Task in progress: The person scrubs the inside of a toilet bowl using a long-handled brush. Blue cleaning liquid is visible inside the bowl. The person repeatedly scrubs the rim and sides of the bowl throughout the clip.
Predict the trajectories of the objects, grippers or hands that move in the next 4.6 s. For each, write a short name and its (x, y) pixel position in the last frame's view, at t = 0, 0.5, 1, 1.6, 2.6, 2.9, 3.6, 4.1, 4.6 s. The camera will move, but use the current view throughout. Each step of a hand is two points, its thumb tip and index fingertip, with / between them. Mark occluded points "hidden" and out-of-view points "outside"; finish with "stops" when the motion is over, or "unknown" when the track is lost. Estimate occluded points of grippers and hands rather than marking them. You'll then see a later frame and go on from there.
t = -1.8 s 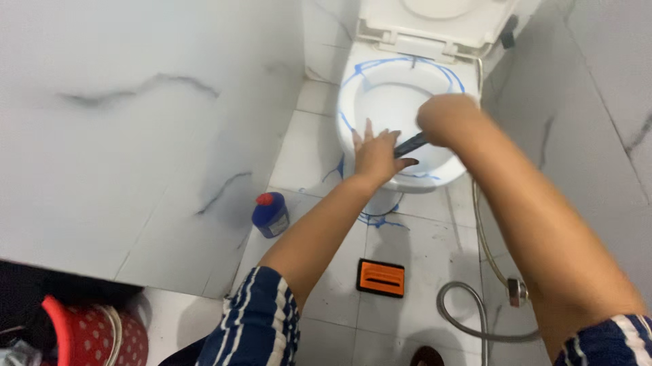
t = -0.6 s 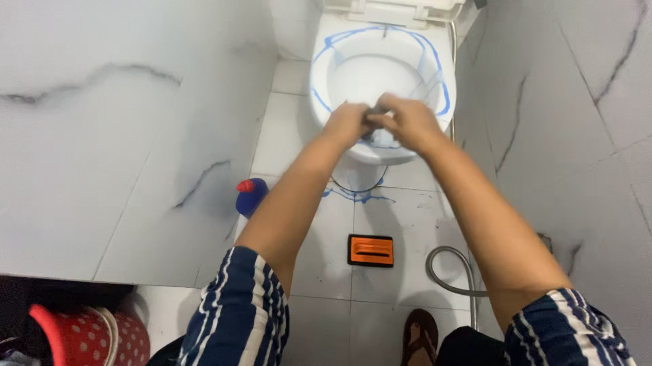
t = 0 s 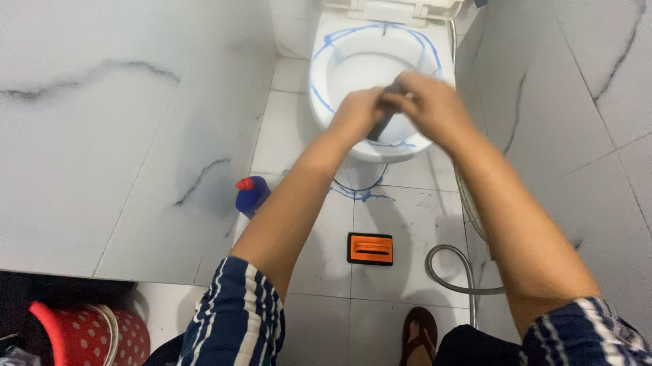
black long-handled toilet brush: (383, 116) (394, 117) (406, 107) (384, 119) (389, 103) (394, 105) (383, 119) (417, 103) (402, 76)
left hand: (388, 107)/(393, 96) (396, 122)/(401, 109) (413, 115)/(411, 104) (402, 130)/(402, 137) (320, 110)/(329, 87) (316, 109)/(322, 85) (324, 107)/(333, 76) (315, 111)/(325, 80) (310, 110)/(319, 78)
right hand: (385, 95)/(396, 90) (398, 120)/(403, 112) (412, 108)/(414, 101) (417, 124)/(420, 114) (422, 130)/(422, 145) (413, 141)/(410, 154) (409, 147)/(414, 156) (446, 155)/(445, 168) (419, 123)/(420, 106)

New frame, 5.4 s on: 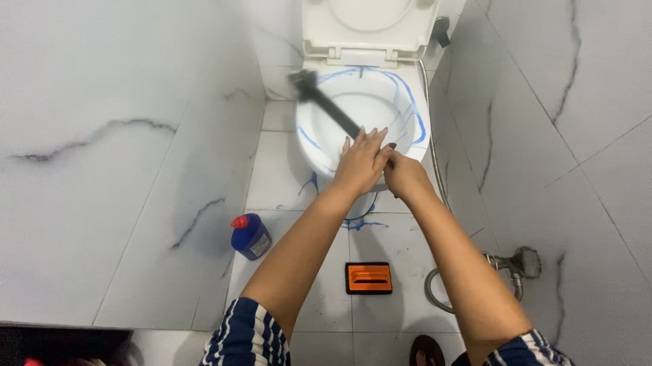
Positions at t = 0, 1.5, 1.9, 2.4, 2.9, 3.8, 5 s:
black long-handled toilet brush: (346, 124) (371, 117) (387, 121) (391, 121) (401, 133) (418, 118) (400, 118)
left hand: (390, 148)/(385, 129) (390, 144)/(386, 125) (404, 150)/(405, 135) (410, 151)/(414, 142) (422, 157)/(426, 152) (418, 157)/(422, 146) (408, 151)/(405, 132)
right hand: (385, 159)/(384, 161) (397, 159)/(394, 154) (418, 165)/(413, 158) (421, 168)/(421, 160) (431, 176)/(430, 160) (432, 178)/(450, 161) (414, 176)/(429, 159)

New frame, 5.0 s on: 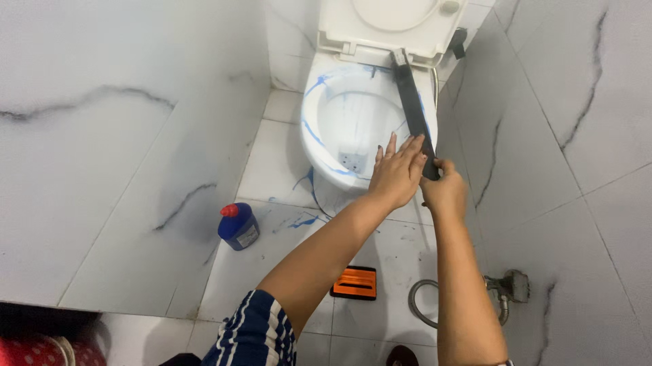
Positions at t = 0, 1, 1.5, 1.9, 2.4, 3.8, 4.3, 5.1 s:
black long-handled toilet brush: (417, 120) (396, 113) (407, 122) (359, 120) (350, 116) (371, 119) (357, 131) (350, 135)
left hand: (421, 155)/(420, 136) (402, 149)/(403, 133) (394, 150)/(394, 135) (379, 149)/(376, 127) (370, 145)/(369, 125) (395, 160)/(399, 155) (390, 178)/(393, 166) (383, 177)/(384, 168)
right hand: (421, 181)/(438, 166) (401, 167)/(412, 158) (399, 173)/(415, 161) (383, 183)/(395, 166) (376, 179)/(387, 160) (386, 162)/(397, 154) (387, 195)/(396, 179) (374, 194)/(382, 180)

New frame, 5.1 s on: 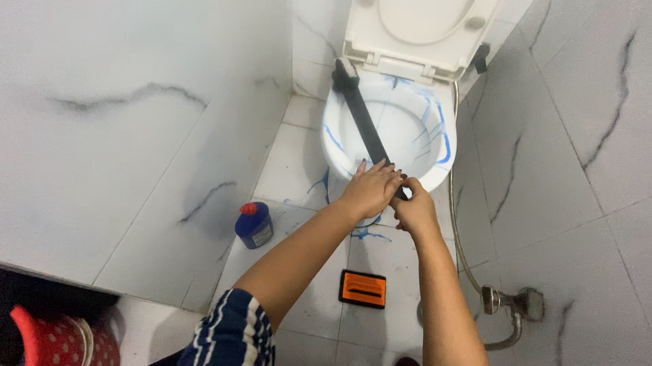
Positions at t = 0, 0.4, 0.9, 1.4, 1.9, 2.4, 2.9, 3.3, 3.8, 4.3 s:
black long-handled toilet brush: (371, 136) (367, 135) (374, 143) (375, 155) (385, 184) (395, 196) (386, 186) (393, 199) (401, 216) (387, 209)
left hand: (401, 179)/(402, 171) (394, 179)/(399, 173) (408, 191)/(409, 181) (421, 211)/(416, 190) (442, 250)/(441, 220) (452, 274)/(453, 238) (438, 263)/(439, 231) (443, 284)/(447, 251) (451, 311)/(459, 270) (428, 268)/(427, 249)
right hand: (391, 196)/(400, 183) (383, 196)/(394, 186) (396, 210)/(409, 192) (407, 221)/(420, 204) (439, 260)/(451, 238) (451, 271)/(468, 249) (438, 274)/(453, 252) (445, 295)/(459, 271) (451, 319)/(465, 291) (409, 297)/(427, 286)

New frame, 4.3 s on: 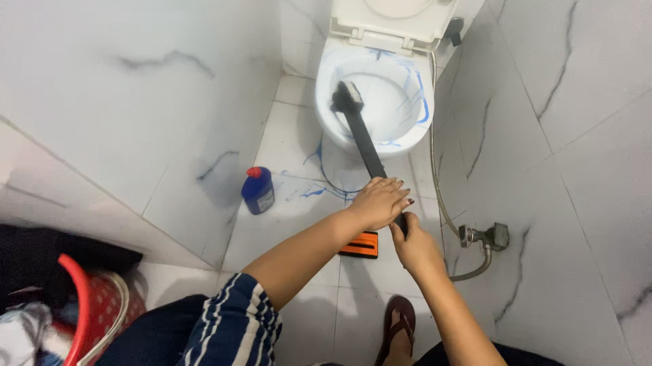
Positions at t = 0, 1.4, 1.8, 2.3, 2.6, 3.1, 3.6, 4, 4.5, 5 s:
black long-handled toilet brush: (371, 158) (381, 206) (375, 197) (377, 193) (377, 193) (369, 163) (367, 183) (378, 195) (385, 208) (388, 202)
left hand: (408, 202)/(406, 191) (398, 241)/(393, 219) (389, 230)/(392, 203) (387, 226)/(390, 195) (385, 225)/(388, 197) (371, 195)/(380, 171) (372, 218)/(379, 190) (380, 228)/(386, 203) (385, 246)/(393, 218) (393, 245)/(397, 216)
right hand: (393, 223)/(408, 217) (382, 265)/(388, 267) (371, 268)/(381, 264) (374, 262)/(380, 259) (371, 260)/(381, 248) (351, 233)/(366, 229) (349, 261)/(361, 252) (364, 279)/(375, 267) (364, 290)/(373, 279) (371, 286)/(383, 277)

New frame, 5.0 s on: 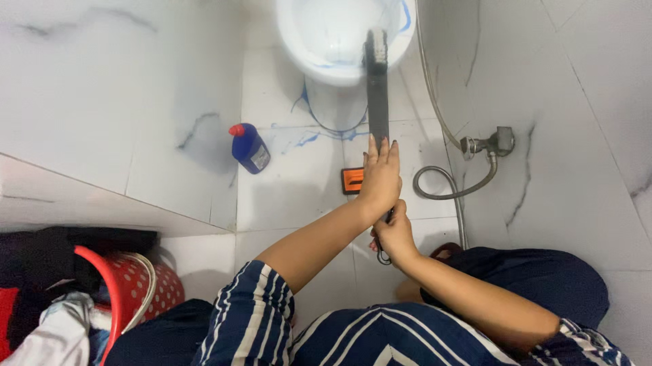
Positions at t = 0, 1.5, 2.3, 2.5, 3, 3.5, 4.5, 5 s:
black long-handled toilet brush: (379, 130) (382, 142) (383, 110) (437, 78) (410, 55) (437, 33) (463, 100) (447, 54)
left hand: (391, 175)/(392, 143) (394, 179)/(394, 154) (395, 139)/(376, 112) (397, 119)/(382, 92) (405, 103)/(392, 76) (413, 106)/(400, 80) (415, 134)/(397, 90) (405, 94)/(396, 59)
right hand: (373, 220)/(385, 210) (377, 230)/(389, 218) (390, 174)/(401, 162) (436, 127)/(444, 128) (421, 79)/(429, 102) (441, 74)/(460, 73) (476, 143)/(494, 140) (456, 99)/(475, 96)

